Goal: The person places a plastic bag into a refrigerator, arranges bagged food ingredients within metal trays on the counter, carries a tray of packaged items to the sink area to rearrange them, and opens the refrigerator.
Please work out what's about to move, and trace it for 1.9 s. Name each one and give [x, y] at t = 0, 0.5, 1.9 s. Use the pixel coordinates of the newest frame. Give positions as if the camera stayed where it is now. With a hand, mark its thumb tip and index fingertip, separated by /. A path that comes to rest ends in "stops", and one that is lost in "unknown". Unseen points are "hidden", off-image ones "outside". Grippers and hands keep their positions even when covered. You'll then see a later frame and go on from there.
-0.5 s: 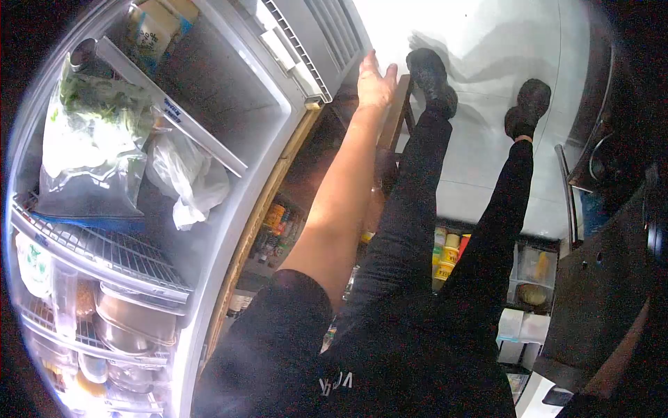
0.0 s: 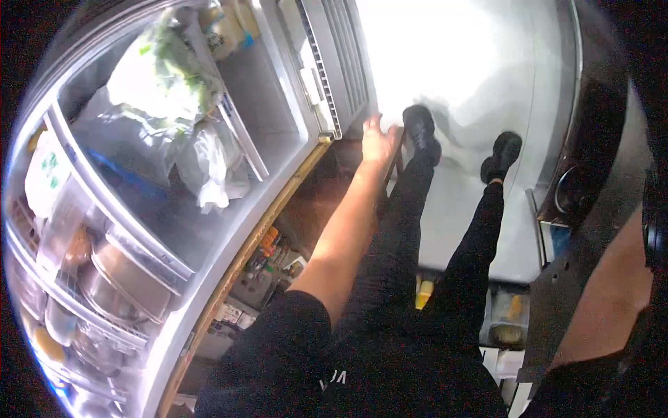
left hand: [395, 128]/[377, 114] [406, 205]/[383, 180] [411, 393]/[387, 404]

